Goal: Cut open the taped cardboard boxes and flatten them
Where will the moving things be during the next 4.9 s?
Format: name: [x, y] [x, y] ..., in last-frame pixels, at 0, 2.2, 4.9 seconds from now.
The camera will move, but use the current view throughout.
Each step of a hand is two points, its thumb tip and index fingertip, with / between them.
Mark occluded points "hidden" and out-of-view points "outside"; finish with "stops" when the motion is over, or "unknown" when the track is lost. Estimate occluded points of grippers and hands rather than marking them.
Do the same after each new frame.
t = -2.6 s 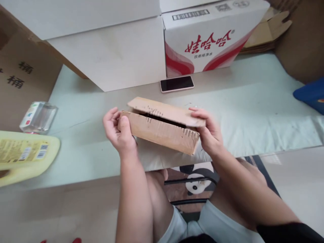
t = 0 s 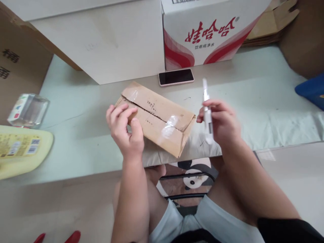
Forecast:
small brown cardboard box: [157, 118] [155, 120] [165, 113]
white utility knife: [208, 113] [199, 116] hidden
left hand: [133, 119]/[138, 111] [116, 124]/[107, 110] [106, 116]/[129, 121]
right hand: [209, 113]/[203, 104] [197, 120]/[193, 106] [179, 147]/[176, 128]

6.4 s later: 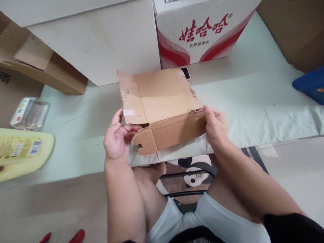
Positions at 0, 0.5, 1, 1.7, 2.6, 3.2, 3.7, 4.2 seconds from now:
small brown cardboard box: [161, 108] [159, 113] [144, 113] [142, 98] outside hidden hidden hidden
left hand: [119, 122]/[126, 109] [126, 118]/[119, 113] [103, 120]/[120, 117] [107, 118]/[109, 113] [95, 116]/[106, 117] [74, 123]/[88, 124] [39, 142]/[48, 141] [40, 146]/[40, 147]
right hand: [203, 104]/[199, 116] [205, 104]/[201, 108] [203, 106]/[199, 108] [193, 115]/[193, 119] [297, 63]/[303, 73] [210, 92]/[212, 91] [108, 101]/[103, 98] [50, 91]/[30, 82]

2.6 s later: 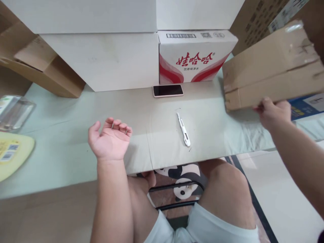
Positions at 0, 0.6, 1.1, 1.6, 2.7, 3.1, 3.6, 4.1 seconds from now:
small brown cardboard box: [48, 69] [48, 69] [48, 69] [46, 68] [149, 138] [159, 138] [131, 118] [161, 100]
left hand: [96, 120]/[107, 122] [73, 126]/[89, 127] [30, 143]/[41, 143] [26, 148]/[28, 150] [84, 134]/[104, 128] [122, 123]/[129, 116] [98, 127]/[97, 117] [140, 120]/[150, 132]
right hand: [259, 92]/[264, 100] [201, 107]/[201, 106] [109, 107]/[103, 104] [47, 92]/[26, 81] [174, 132]/[183, 112] [193, 137]/[184, 125] [182, 132]/[174, 129] [185, 143]/[181, 120]

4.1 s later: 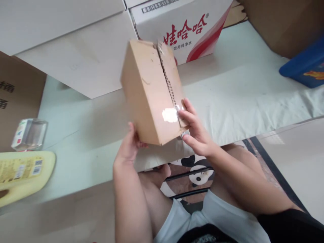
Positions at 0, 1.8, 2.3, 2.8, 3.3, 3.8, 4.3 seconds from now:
small brown cardboard box: [153, 93] [146, 129] [147, 129] [147, 129] [144, 131] [139, 131] [149, 123]
white utility knife: hidden [205, 111] [186, 163] [181, 164] [182, 164] [192, 116] [182, 106]
left hand: [131, 121]/[148, 130] [127, 130]/[116, 119] [128, 130]/[118, 119] [127, 130]/[119, 120] [125, 130]/[117, 120] [116, 129]/[107, 122] [114, 124]/[125, 126]
right hand: [182, 138]/[174, 112] [208, 149]/[204, 98] [176, 156]/[169, 162] [174, 158]/[167, 165] [178, 161]/[174, 169] [187, 119]/[184, 113] [182, 128]/[170, 126]

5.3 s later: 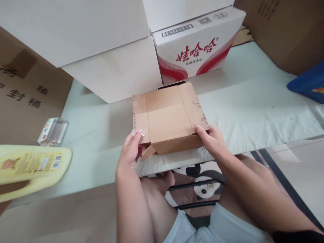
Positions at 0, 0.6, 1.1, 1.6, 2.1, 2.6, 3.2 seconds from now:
small brown cardboard box: [170, 118] [165, 140] [161, 125] [155, 118] [163, 112] [153, 116] [177, 124]
left hand: [140, 130]/[143, 136] [128, 138]/[139, 134] [126, 126]/[133, 127] [138, 123]/[133, 122] [143, 126]/[132, 121] [119, 123]/[129, 114] unknown
right hand: [193, 126]/[191, 129] [206, 129]/[205, 135] [210, 116]/[207, 114] [180, 145]/[187, 115] [194, 124]/[197, 105] [189, 134]/[182, 131] [214, 138]/[214, 142]

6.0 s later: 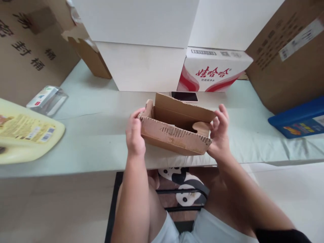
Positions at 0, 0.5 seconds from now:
small brown cardboard box: [176, 127] [195, 134]
left hand: [135, 118]/[143, 110] [126, 138]/[163, 125]
right hand: [191, 139]/[210, 112] [224, 144]/[231, 116]

